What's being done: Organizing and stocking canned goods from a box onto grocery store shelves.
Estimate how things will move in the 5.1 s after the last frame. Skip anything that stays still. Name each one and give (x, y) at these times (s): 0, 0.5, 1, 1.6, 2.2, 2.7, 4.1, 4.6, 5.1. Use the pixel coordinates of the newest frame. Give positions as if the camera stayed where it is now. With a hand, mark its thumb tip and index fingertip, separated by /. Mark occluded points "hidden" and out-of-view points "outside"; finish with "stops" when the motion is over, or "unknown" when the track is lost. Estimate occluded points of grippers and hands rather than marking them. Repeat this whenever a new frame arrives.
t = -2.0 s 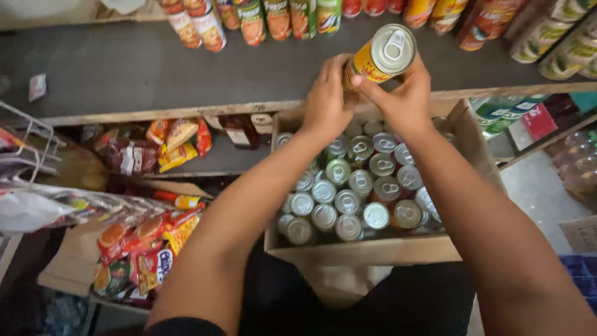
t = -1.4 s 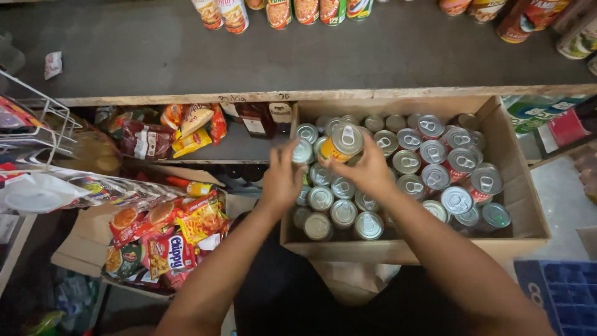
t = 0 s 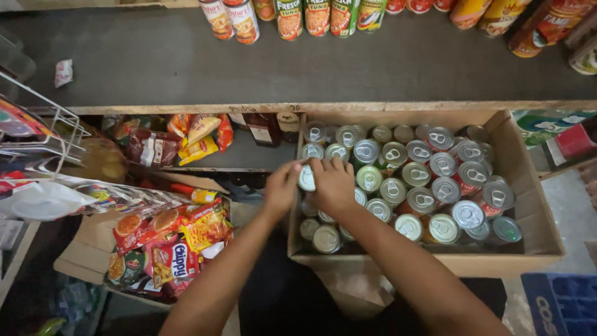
yellow-orange can: hidden outside outside outside outside (484, 12) (354, 170) (345, 186) (337, 197)
yellow-orange can: (469, 13) (469, 13) (469, 13) (469, 13) (465, 20) (455, 61) (309, 185) (319, 189) (320, 190)
left hand: (299, 167)/(304, 160) (312, 177)/(320, 159) (441, 88)/(455, 60) (470, 31)/outside (472, 29)/outside (458, 74)/(444, 49) (316, 203)/(309, 170) (322, 208)/(322, 178) (318, 190)/(326, 180)
right hand: (310, 194)/(310, 164) (324, 187)/(323, 165) (465, 71)/(469, 63) (492, 56)/(510, 47) (481, 63)/(498, 48) (465, 84)/(509, 38) (348, 187)/(356, 155) (340, 194)/(346, 168) (332, 215)/(337, 179)

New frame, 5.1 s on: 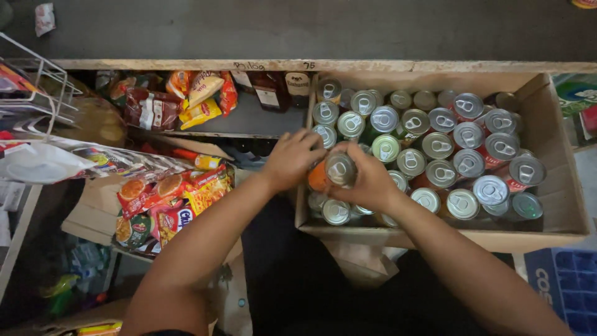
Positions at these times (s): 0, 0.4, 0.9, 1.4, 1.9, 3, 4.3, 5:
yellow-orange can: (332, 173) (314, 201) (312, 197) hidden hidden hidden hidden hidden
yellow-orange can: outside outside outside outside outside outside (438, 103) hidden
yellow-orange can: outside outside outside outside outside outside (398, 101) hidden
left hand: (313, 164)/(323, 153) (312, 176)/(323, 160) (311, 169)/(320, 160) (329, 150)/(338, 136) (493, 29)/outside (527, 16)/outside (384, 118)/(402, 85) (393, 125)/(402, 109)
right hand: (327, 190)/(334, 152) (314, 216)/(302, 183) (315, 208)/(314, 172) (335, 186)/(340, 157) (527, 17)/(536, 8) (552, 15)/outside (414, 114)/(446, 94) (406, 117)/(416, 97)

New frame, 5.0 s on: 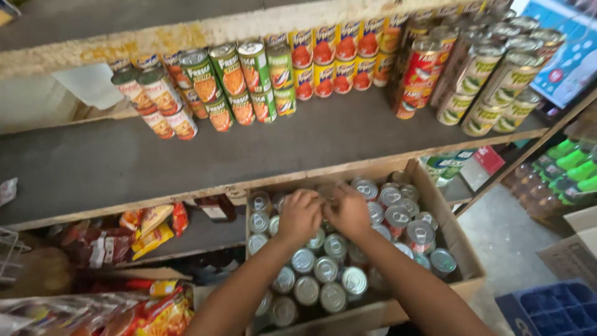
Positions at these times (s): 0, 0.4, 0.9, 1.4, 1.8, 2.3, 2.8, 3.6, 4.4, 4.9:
red Family's sardine can: (422, 63) (422, 63) (422, 63) (422, 63) (397, 81) (371, 100) (347, 155) (361, 181) (351, 180) hidden
red Family's sardine can: (409, 100) (409, 100) (409, 100) (409, 100) (386, 114) (364, 132) (333, 164) (322, 182) (329, 180) hidden
left hand: (317, 213)/(320, 199) (384, 148)/(384, 121) (407, 121)/(387, 91) (418, 113)/(395, 92) (393, 126)/(375, 107) (371, 145)/(353, 124) (347, 169)/(334, 142) (315, 195)/(319, 173) (338, 195)/(338, 188) (408, 144)/(408, 128)
right hand: (324, 205)/(327, 189) (400, 127)/(399, 120) (413, 125)/(423, 122) (408, 130)/(422, 120) (393, 131)/(429, 111) (367, 141)/(395, 102) (339, 175)/(351, 134) (347, 184)/(369, 169) (345, 193)/(347, 186) (428, 116)/(429, 112)

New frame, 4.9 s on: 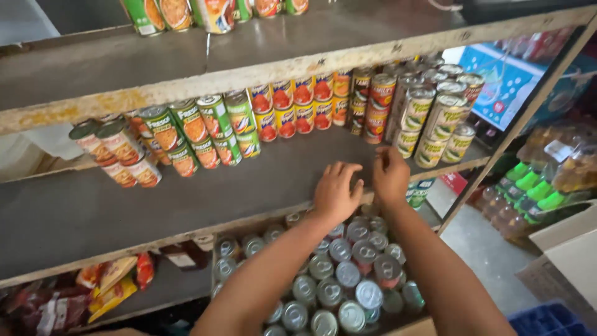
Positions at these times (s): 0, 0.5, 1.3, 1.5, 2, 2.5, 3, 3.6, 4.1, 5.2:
red Family's sardine can: (382, 93) (382, 93) (367, 110) (354, 124) (323, 145) (318, 161) (346, 233) (368, 213) (354, 210) (366, 217)
red Family's sardine can: (375, 126) (375, 126) (363, 139) (351, 155) (323, 176) (306, 184) (298, 256) (328, 219) (334, 214) hidden
left hand: (362, 182)/(360, 168) (372, 147)/(356, 125) (364, 152)/(349, 137) (357, 169)/(339, 153) (331, 189)/(309, 167) (319, 193)/(300, 166) (308, 268)/(299, 236) (330, 233)/(318, 213) (341, 218)/(332, 203) (398, 157)/(386, 139)
right hand: (379, 154)/(379, 150) (377, 148)/(381, 147) (375, 147)/(390, 138) (378, 147)/(392, 138) (379, 148)/(386, 146) (303, 181)/(319, 151) (337, 248)/(347, 214) (357, 221)/(383, 204) (358, 222)/(362, 206) (411, 156)/(412, 156)

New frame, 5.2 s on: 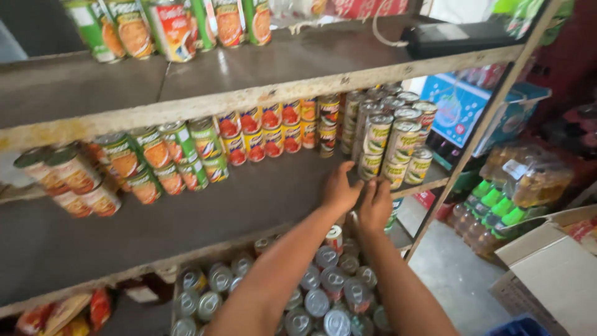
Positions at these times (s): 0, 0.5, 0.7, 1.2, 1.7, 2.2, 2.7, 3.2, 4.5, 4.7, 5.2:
pale Young's Town can: (376, 134) (376, 134) (376, 134) (329, 160) (296, 178) (284, 233) (330, 306) (370, 327) hidden hidden hidden
pale Young's Town can: (369, 165) (367, 165) (367, 168) (329, 192) (293, 209) (268, 256) outside (340, 333) hidden hidden hidden
left hand: (362, 182)/(350, 164) (374, 178)/(357, 157) (371, 177)/(356, 161) (331, 197)/(317, 183) (298, 217)/(283, 199) (279, 272)/(257, 242) outside/(284, 301) outside/(327, 297) (380, 334)/(370, 288) (376, 276)/(373, 251) (402, 197)/(377, 156)
right hand: (372, 181)/(374, 181) (364, 185)/(366, 184) (364, 186)/(367, 185) (358, 190)/(369, 186) (293, 198)/(316, 164) (281, 236)/(290, 214) (332, 316)/(342, 290) outside/(376, 299) (386, 294)/(393, 277) (392, 245)/(403, 228) (390, 164)/(423, 136)

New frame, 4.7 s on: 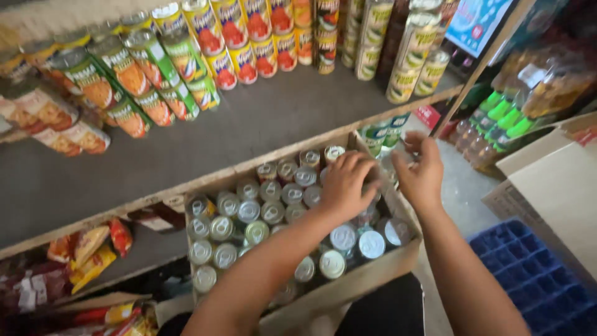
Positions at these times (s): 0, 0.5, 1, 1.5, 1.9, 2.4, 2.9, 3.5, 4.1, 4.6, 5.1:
pale Young's Town can: (416, 42) (413, 43) (397, 60) (330, 88) (244, 132) (234, 118) (233, 100) (233, 87) stops
pale Young's Town can: (402, 84) (396, 88) (379, 95) (277, 112) (201, 138) (209, 127) (216, 87) (199, 86) stops
light green sardine can: (187, 59) (187, 59) (187, 59) (187, 59) (187, 59) (187, 59) (187, 59) (187, 59) (180, 53) (211, 114) (237, 110)
left hand: (377, 186)/(376, 162) (407, 107)/(382, 62) (392, 94)/(373, 70) (289, 117)/(266, 96) (217, 141)/(189, 123) (228, 138)/(203, 116) (235, 119)/(227, 108) (211, 99)/(203, 72) (181, 64)/(180, 55) (213, 118)/(208, 106) (216, 117)/(213, 96)
right hand: (394, 157)/(407, 138) (397, 69)/(438, 30) (383, 82)/(407, 57) (321, 108)/(334, 87) (245, 152)/(258, 129) (240, 137)/(260, 115) (241, 120)/(258, 121) (244, 133)/(244, 106) (242, 133)/(239, 104) (243, 135)/(240, 108) (234, 127)/(256, 106)

